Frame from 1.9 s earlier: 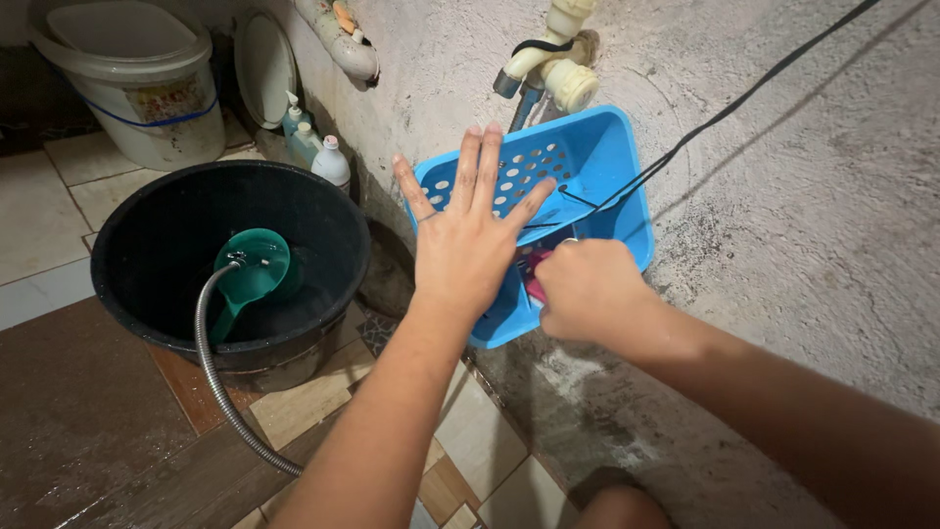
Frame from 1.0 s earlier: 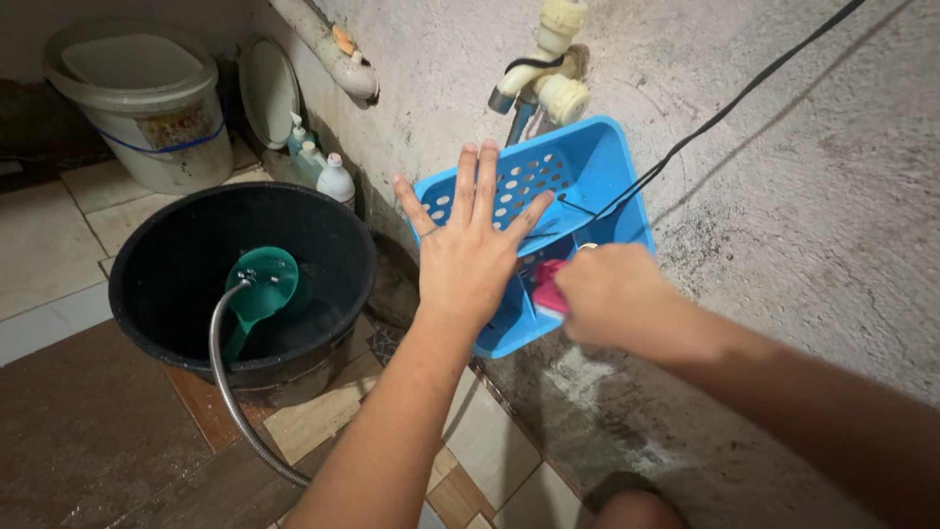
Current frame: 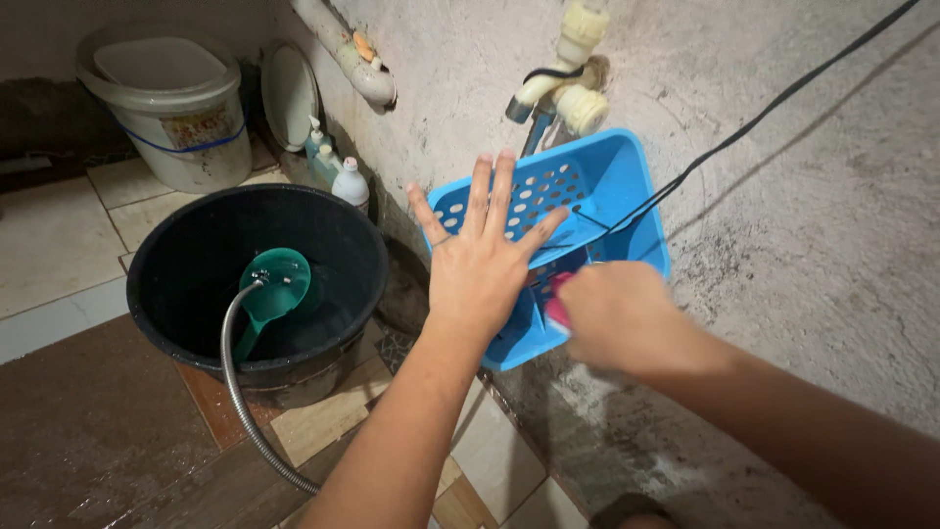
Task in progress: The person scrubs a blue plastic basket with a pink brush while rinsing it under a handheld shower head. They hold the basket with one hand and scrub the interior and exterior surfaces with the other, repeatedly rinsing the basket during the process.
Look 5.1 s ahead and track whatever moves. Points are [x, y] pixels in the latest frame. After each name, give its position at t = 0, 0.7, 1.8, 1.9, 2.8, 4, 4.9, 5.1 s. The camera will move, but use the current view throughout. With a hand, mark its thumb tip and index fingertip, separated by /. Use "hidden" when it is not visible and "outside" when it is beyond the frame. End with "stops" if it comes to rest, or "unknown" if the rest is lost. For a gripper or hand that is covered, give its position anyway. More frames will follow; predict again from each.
pink scrub brush: [560, 301] [573, 317] [585, 303] [619, 325] [660, 301] [581, 260] [603, 252] [585, 265]
left hand: [524, 239]/[563, 207] [532, 258]/[562, 210] [526, 256]/[561, 204] [533, 267]/[558, 203] [567, 257]/[550, 208] [534, 250]/[534, 247] stops
right hand: [586, 334]/[589, 323] [611, 356]/[594, 324] [629, 343]/[599, 306] [680, 374]/[629, 327] [641, 341]/[655, 286] [582, 292]/[569, 284] [578, 292]/[572, 284] [579, 301]/[573, 290]

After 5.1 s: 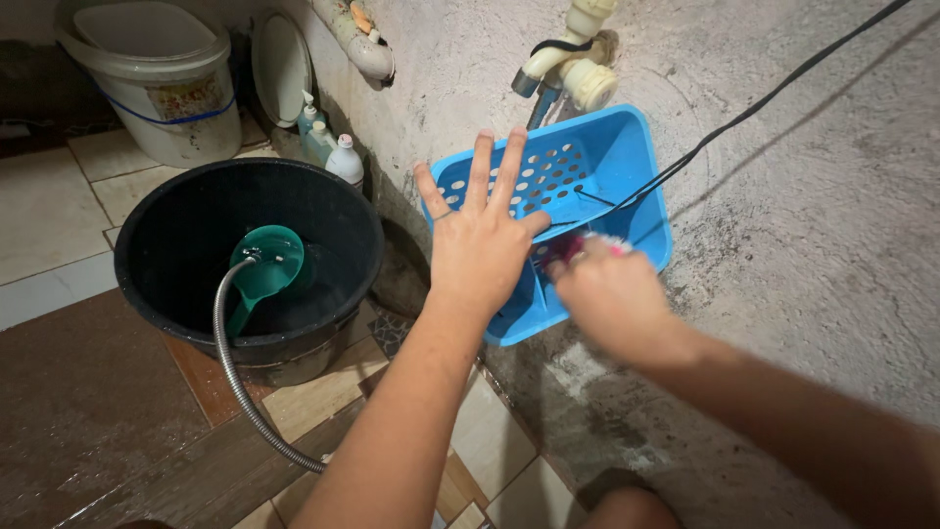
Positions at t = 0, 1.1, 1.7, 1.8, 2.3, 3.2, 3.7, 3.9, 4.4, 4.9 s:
pink scrub brush: [585, 248] [707, 282] [566, 279] [551, 276] [701, 275] [632, 326] [626, 328] stops
left hand: [534, 227]/[532, 233] [528, 247]/[528, 233] [528, 244]/[530, 232] [528, 232]/[529, 231] [538, 248]/[538, 226] [530, 230]/[542, 223] [535, 229]/[544, 224] [534, 236]/[543, 224] [535, 242]/[542, 226] [534, 243]/[542, 227]
right hand: [577, 284]/[571, 273] [710, 292]/[714, 246] [575, 277]/[571, 264] [555, 279]/[568, 274] [718, 277]/[694, 251] [617, 291]/[569, 277] [608, 293]/[565, 277] [616, 315]/[571, 278] [627, 311]/[575, 278] [630, 308]/[583, 278]

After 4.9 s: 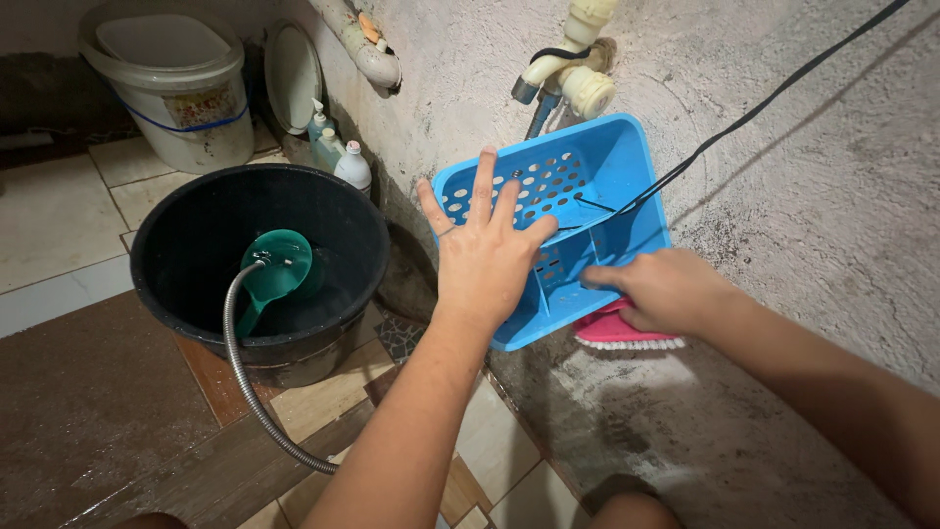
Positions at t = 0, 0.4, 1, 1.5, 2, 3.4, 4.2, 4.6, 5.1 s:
pink scrub brush: [624, 328] [636, 341] [659, 323] [556, 300] [560, 294] hidden [625, 301] [692, 304] [638, 304]
left hand: [535, 249]/[542, 232] [534, 252]/[544, 228] [531, 251]/[542, 229] [531, 237]/[543, 231] [534, 233]/[544, 231] [535, 240]/[558, 219] [543, 257]/[569, 212] stops
right hand: [631, 313]/[584, 283] [645, 332]/[625, 273] [665, 319]/[666, 274] [558, 276]/[576, 284] [552, 280]/[576, 280] [570, 282]/[570, 290] [658, 305]/[645, 295] [709, 308]/[714, 262] [688, 315]/[639, 261]

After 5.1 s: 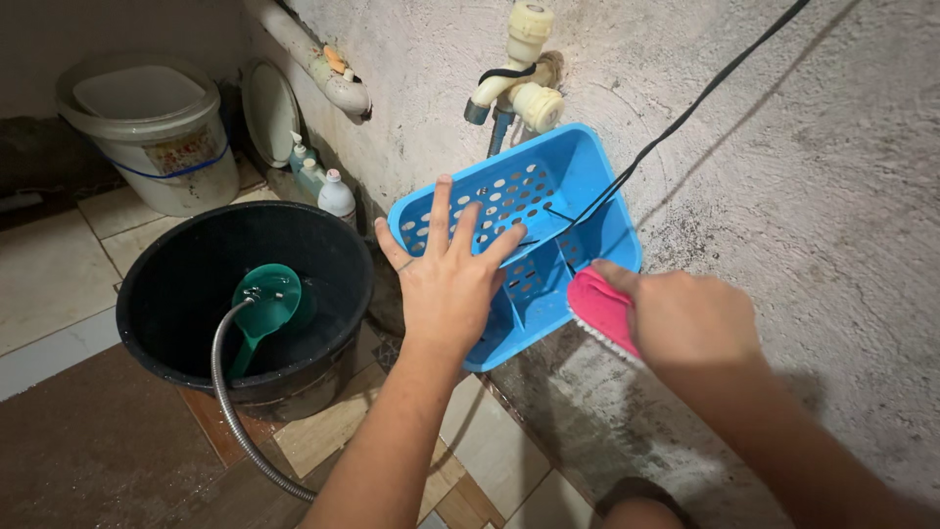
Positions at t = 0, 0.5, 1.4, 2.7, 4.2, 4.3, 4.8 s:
blue plastic basket: [526, 242] [524, 243] [499, 234] [493, 231] [508, 229] [511, 231] [517, 236]
pink scrub brush: [605, 313] [604, 300] [544, 288] [505, 305] [519, 311] [518, 314] [541, 352]
left hand: [503, 273]/[520, 232] [501, 271]/[516, 231] [481, 262]/[485, 236] [464, 265]/[477, 238] [473, 272]/[500, 227] [465, 268]/[503, 232] [471, 270]/[506, 233]
right hand: [654, 320]/[603, 269] [606, 286]/[593, 255] [558, 277]/[526, 263] [509, 293]/[509, 290] [527, 317]/[517, 278] [532, 314]/[524, 277] [566, 375]/[578, 324]

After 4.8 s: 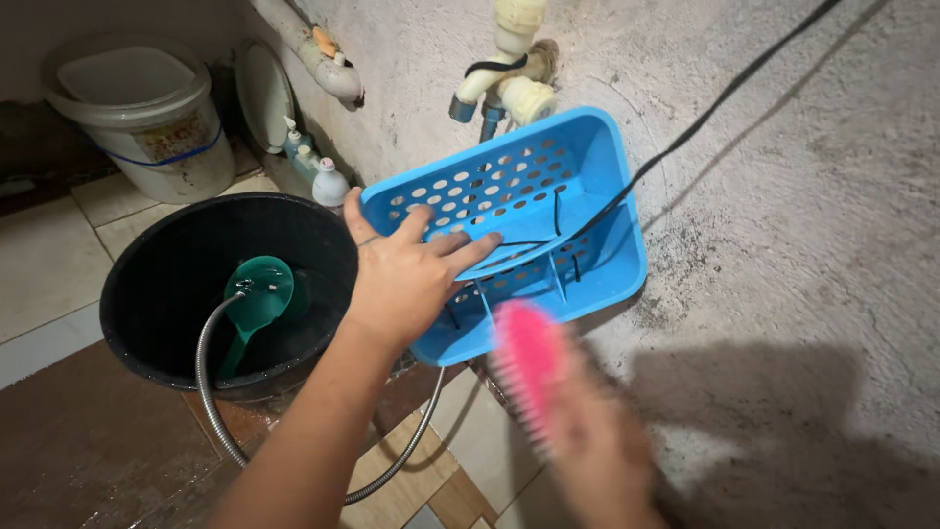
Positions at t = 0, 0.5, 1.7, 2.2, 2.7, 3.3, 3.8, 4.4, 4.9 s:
blue plastic basket: [507, 238] [510, 240] [483, 307] [488, 314] [487, 329] [512, 297] [513, 326] [492, 287] [516, 285]
pink scrub brush: [529, 367] [486, 381] [509, 307] [638, 225] [541, 326] [583, 235] [561, 309] [678, 276] [705, 277]
left hand: [458, 274]/[495, 236] [464, 274]/[487, 247] [464, 302]/[459, 262] [437, 309]/[428, 271] [448, 319]/[453, 309] [496, 309]/[496, 298] [497, 322]/[491, 305] [456, 307]/[442, 287] [458, 298]/[442, 283]
right hand: [556, 392]/[568, 339] [523, 409]/[516, 351] [541, 343]/[503, 339] [652, 270]/[620, 232] [542, 360]/[499, 344] [592, 276]/[554, 267] [574, 331]/[545, 327] [697, 271]/[708, 236] [702, 290]/[703, 284]

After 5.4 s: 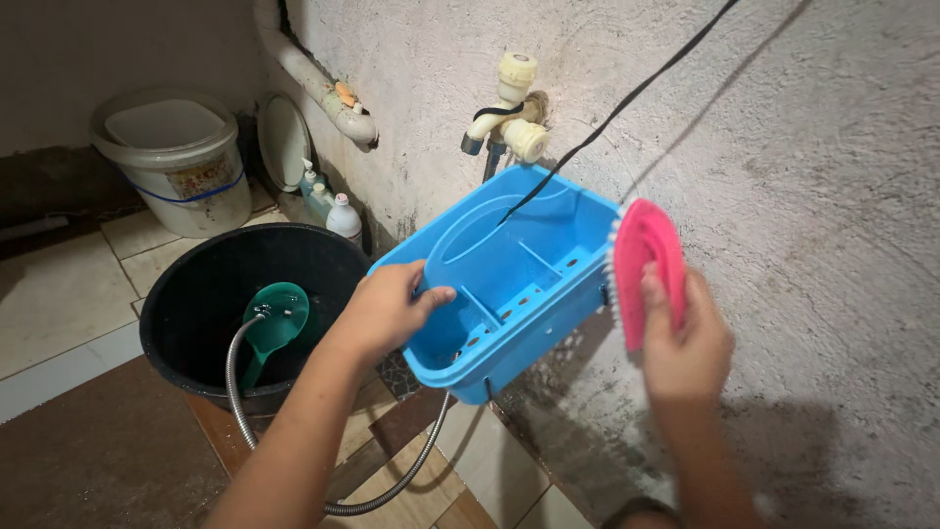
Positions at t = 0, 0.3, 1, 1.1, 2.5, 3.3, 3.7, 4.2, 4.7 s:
blue plastic basket: [507, 279] [506, 274] [495, 265] [495, 265] [502, 240] [506, 247] [511, 243] [517, 243] [516, 250]
pink scrub brush: [646, 275] [510, 356] [579, 324] [504, 368] [509, 295] [505, 307] [504, 305] [510, 308] [537, 320]
left hand: [454, 294]/[440, 284] [451, 288]/[440, 274] [454, 288]/[444, 277] [454, 286]/[443, 274] [437, 293]/[445, 284] [442, 302]/[451, 281] [442, 297]/[455, 279] [448, 296]/[463, 276] [453, 299]/[490, 271]
right hand: [648, 288]/[644, 279] [523, 384]/[521, 359] [578, 352]/[591, 321] [532, 389]/[523, 343] [516, 284]/[520, 275] [523, 280]/[517, 291] [523, 283]/[512, 284] [527, 273]/[524, 285] [532, 283]/[534, 281]

